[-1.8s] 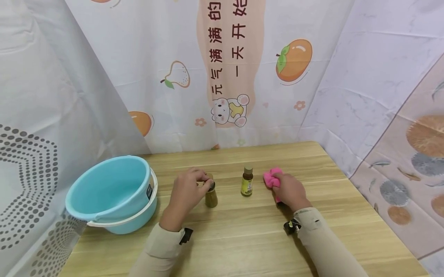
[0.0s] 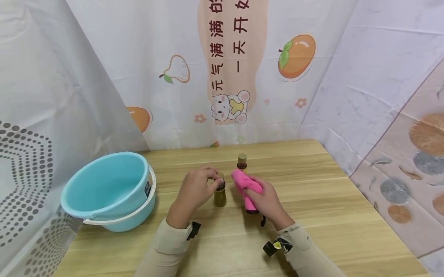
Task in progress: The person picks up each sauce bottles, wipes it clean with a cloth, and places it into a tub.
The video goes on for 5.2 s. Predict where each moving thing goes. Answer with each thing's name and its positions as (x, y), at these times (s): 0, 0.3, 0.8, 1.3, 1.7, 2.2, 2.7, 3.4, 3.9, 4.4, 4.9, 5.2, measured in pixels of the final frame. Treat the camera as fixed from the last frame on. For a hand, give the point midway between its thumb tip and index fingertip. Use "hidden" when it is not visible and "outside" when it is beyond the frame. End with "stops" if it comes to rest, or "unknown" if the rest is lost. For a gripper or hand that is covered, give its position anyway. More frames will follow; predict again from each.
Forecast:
pink cloth: (247, 189) (240, 190) (236, 196) (235, 202) (236, 203) (236, 201) (237, 201) (238, 194) (238, 197) (237, 200) (238, 197) (239, 194)
right hand: (242, 184) (234, 186) (230, 191) (230, 197) (230, 199) (230, 198) (230, 195) (233, 190) (232, 192) (230, 196) (232, 192) (234, 190)

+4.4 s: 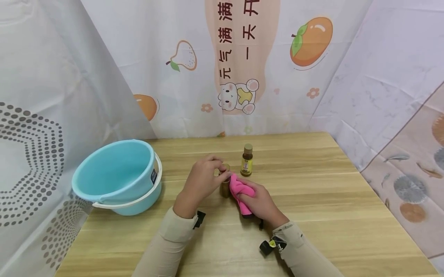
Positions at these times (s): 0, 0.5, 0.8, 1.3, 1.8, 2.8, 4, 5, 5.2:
pink cloth: (241, 192) (242, 190) (243, 187) (243, 187) (242, 191) (243, 188) (242, 191) (243, 186) (244, 183)
right hand: (234, 188) (237, 184) (238, 182) (238, 182) (235, 186) (238, 182) (236, 185) (239, 181) (240, 181)

